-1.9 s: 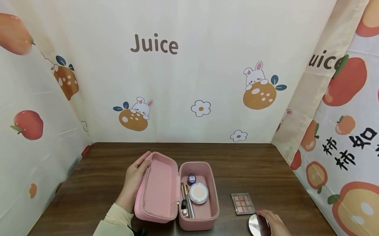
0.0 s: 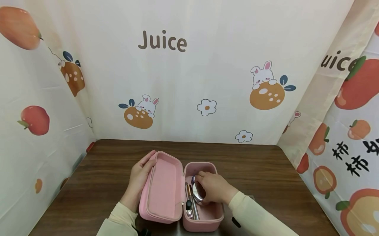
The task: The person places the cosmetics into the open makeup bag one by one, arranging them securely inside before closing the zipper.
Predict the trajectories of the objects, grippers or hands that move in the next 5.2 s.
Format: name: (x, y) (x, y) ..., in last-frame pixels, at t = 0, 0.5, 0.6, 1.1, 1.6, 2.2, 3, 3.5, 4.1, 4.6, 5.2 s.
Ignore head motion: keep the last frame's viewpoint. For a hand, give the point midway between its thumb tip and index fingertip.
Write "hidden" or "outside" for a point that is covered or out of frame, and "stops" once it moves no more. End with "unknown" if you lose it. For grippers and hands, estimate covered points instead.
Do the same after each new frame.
square eyeshadow palette: (249, 206) (249, 206) (249, 206) (249, 206) (249, 206) (247, 206) (205, 200) (203, 208) stops
right hand: (198, 193) (199, 193) (200, 193) (197, 190) (245, 195) (245, 207) (203, 202) (205, 213) (204, 215) (205, 211) (204, 211)

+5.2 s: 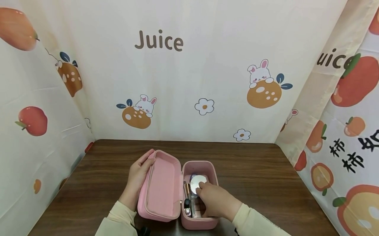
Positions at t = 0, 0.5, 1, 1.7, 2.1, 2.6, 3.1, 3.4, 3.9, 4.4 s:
right hand: (202, 210) (201, 208) (202, 211) (202, 186) (204, 163) (203, 164) (204, 164) (206, 165) (206, 166) (193, 159)

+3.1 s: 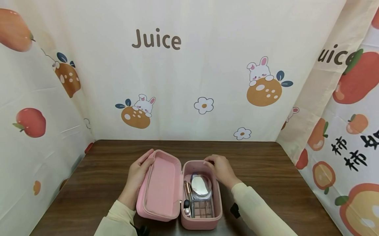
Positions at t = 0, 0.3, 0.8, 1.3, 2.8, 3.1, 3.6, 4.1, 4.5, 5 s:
pink makeup bag: (181, 191) (180, 191) (180, 191) (180, 190) (186, 186) (188, 184) (191, 183) (195, 182) stops
left hand: (153, 154) (155, 151) (156, 151) (157, 151) (154, 158) (149, 165) (158, 157) (168, 146) stops
right hand: (204, 164) (206, 165) (206, 166) (192, 158) (197, 165) (204, 165) (211, 170) (217, 176) (217, 176) (220, 157)

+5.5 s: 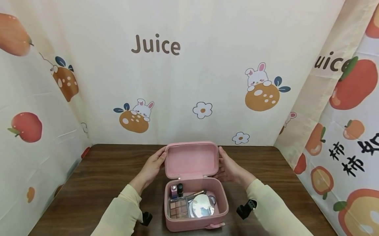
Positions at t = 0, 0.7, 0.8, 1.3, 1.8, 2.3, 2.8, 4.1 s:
pink makeup bag: (194, 187) (195, 189) (195, 189) (195, 193) (195, 197) (197, 199) stops
left hand: (167, 150) (165, 154) (165, 155) (163, 164) (167, 177) (170, 198) (166, 171) (172, 179)
right hand: (217, 156) (218, 151) (217, 152) (218, 160) (220, 180) (224, 194) (224, 196) (173, 201)

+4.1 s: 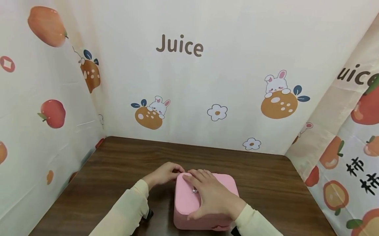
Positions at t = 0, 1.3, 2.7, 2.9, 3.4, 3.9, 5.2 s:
left hand: (183, 177) (177, 180) (171, 188) (170, 193) (169, 193) (173, 190) (182, 175)
right hand: (185, 198) (185, 196) (202, 199) (200, 197) (198, 189) (206, 191) (209, 180)

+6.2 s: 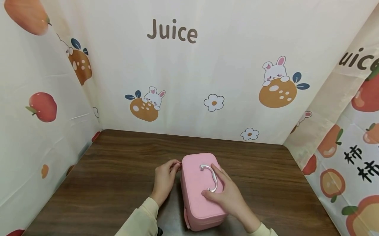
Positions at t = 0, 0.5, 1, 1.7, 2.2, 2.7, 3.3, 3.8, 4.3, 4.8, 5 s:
left hand: (180, 165) (179, 166) (177, 166) (177, 180) (180, 197) (178, 195) (177, 197) (175, 198) (172, 199) (172, 195) (171, 192)

